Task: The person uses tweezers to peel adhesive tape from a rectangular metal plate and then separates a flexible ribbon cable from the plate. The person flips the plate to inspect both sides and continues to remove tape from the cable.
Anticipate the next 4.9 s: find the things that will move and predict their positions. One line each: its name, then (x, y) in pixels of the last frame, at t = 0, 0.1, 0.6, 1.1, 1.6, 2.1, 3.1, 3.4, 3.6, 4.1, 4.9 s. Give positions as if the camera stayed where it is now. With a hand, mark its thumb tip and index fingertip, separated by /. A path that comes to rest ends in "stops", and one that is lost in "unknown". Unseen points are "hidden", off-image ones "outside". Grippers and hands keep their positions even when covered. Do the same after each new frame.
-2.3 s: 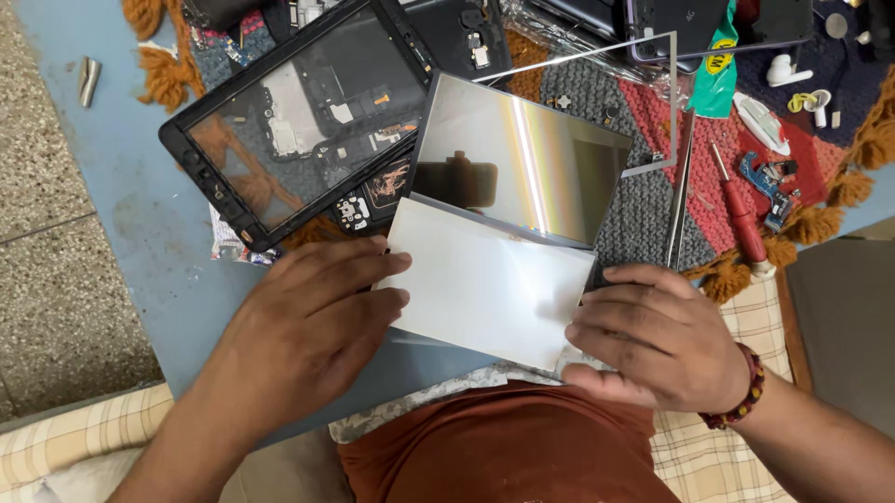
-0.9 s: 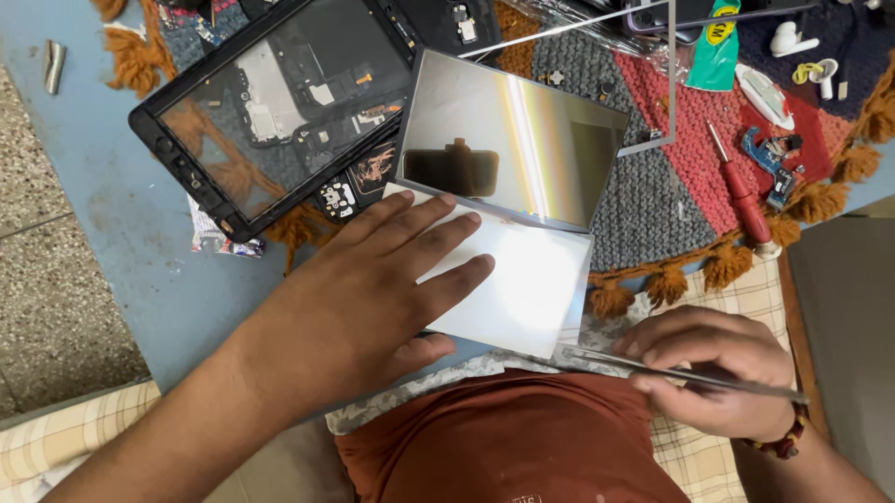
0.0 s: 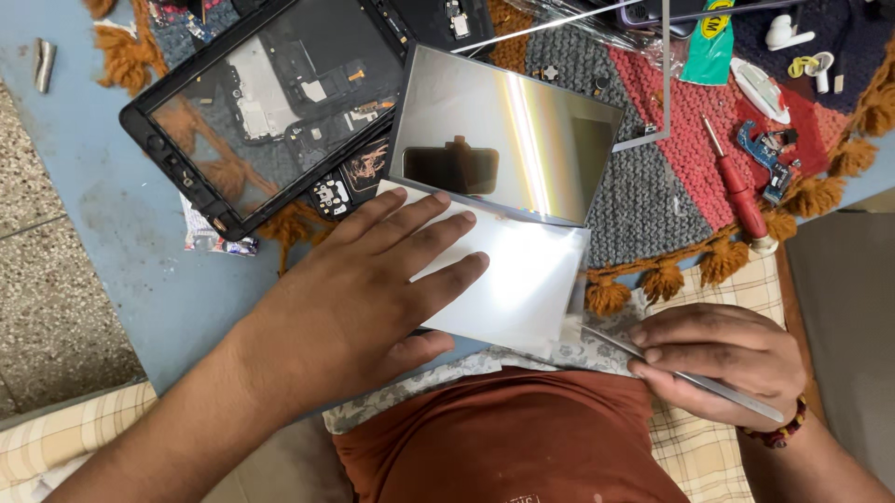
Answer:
metal tweezers: (682, 373) (685, 373) (686, 371) (686, 369) (686, 370) (680, 379) (676, 377) (663, 404) (645, 417) (613, 419) (715, 361)
left hand: (451, 347)/(477, 259) (453, 351)/(478, 258) (515, 361)/(523, 282) (513, 363)/(525, 283) (519, 361)/(520, 284) (515, 338)/(519, 283) (550, 369)/(558, 325) (594, 417)/(622, 374) (576, 435)/(583, 402) outside/(492, 478) (500, 388)/(502, 352)
right hand: (636, 365)/(654, 351) (639, 363)/(659, 348) (638, 355)/(659, 345) (640, 357)/(662, 345) (642, 356)/(662, 343) (637, 364)/(662, 357) (640, 375)/(702, 271) (616, 395)/(672, 288) (605, 421)/(648, 308) (588, 432)/(577, 405) (671, 365)/(700, 348)

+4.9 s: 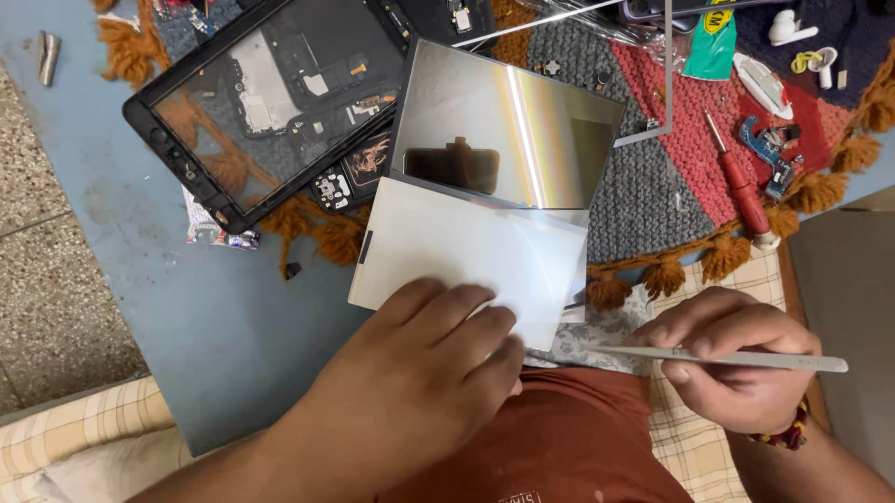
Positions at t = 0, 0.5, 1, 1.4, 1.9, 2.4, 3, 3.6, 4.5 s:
metal tweezers: (716, 358) (704, 355) (699, 354) (682, 342) (694, 322) (698, 277) (692, 277) (690, 294) (696, 287)
left hand: (500, 384)/(502, 349) (516, 347)/(524, 310) (512, 345)/(523, 307) (514, 345)/(522, 306) (522, 350)/(526, 301) (526, 364)/(538, 259) (528, 366)/(538, 261) (535, 364)/(533, 263) (517, 361)/(545, 239)
right hand: (673, 363)/(701, 346) (662, 356)/(690, 338) (656, 351)/(688, 338) (648, 343)/(676, 331) (656, 317)/(685, 307) (668, 275)/(694, 269) (661, 276)/(690, 272) (662, 293)/(688, 286) (676, 293)/(681, 275)

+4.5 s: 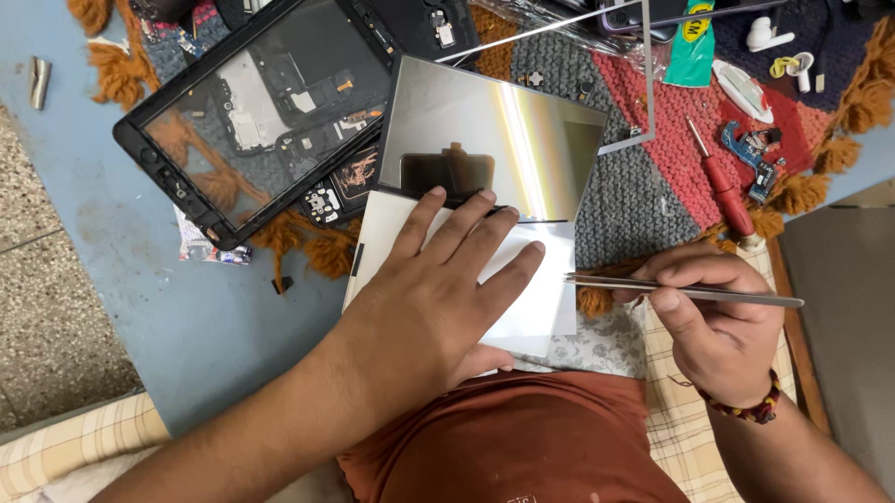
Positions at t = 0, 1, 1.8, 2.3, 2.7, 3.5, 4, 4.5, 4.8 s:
metal tweezers: (685, 291) (683, 296) (637, 313) (618, 320) (601, 329) (596, 325) (597, 323) (597, 324) (604, 324)
left hand: (510, 369)/(533, 247) (499, 364)/(543, 260) (506, 364)/(543, 256) (504, 363)/(541, 253) (504, 365)/(540, 253) (510, 369)/(543, 253) (500, 378)/(531, 272) (379, 343)/(357, 224) (377, 330)/(364, 226)
right hand: (665, 297)/(670, 279) (691, 295)/(670, 291) (605, 322)/(597, 328) (581, 334)/(575, 335) (564, 345)/(559, 349) (571, 337)/(564, 352) (570, 338)/(560, 344) (570, 335)/(561, 345) (577, 333)/(564, 339)

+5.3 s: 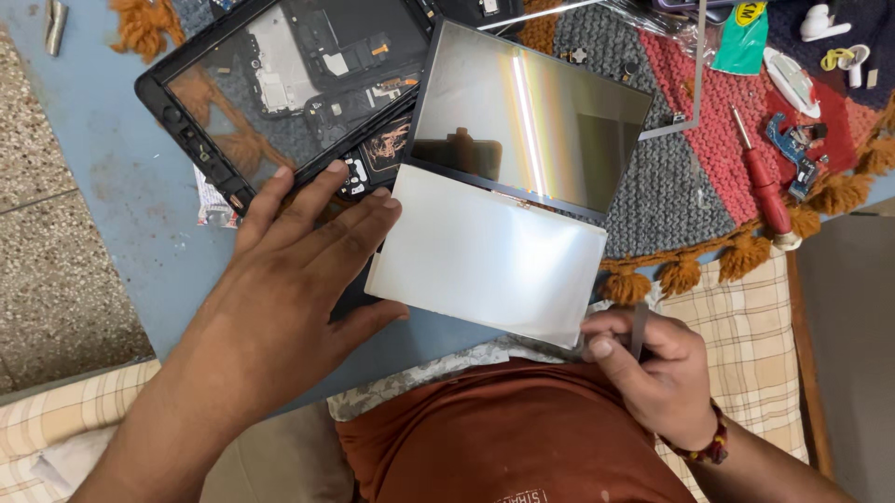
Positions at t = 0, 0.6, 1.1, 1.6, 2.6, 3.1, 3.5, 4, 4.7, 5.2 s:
metal tweezers: (638, 340) (635, 320) (627, 318) (633, 314) (650, 304) (645, 307) (638, 314) (630, 324) (629, 306) (621, 310)
left hand: (401, 312)/(393, 206) (396, 313)/(392, 206) (396, 308)/(391, 208) (394, 313)/(387, 207) (397, 312)/(388, 204) (395, 317)/(391, 206) (421, 328)/(414, 227) (557, 388)/(549, 329) (574, 366)/(569, 354) (565, 374)/(563, 353)
right hand: (599, 340)/(588, 324) (594, 328)/(589, 330) (589, 329)/(581, 329) (592, 323)/(580, 318) (617, 308)/(597, 306) (611, 315)/(595, 305) (596, 327)/(585, 303) (590, 339)/(576, 313) (590, 318)/(576, 296) (581, 324)/(567, 305)

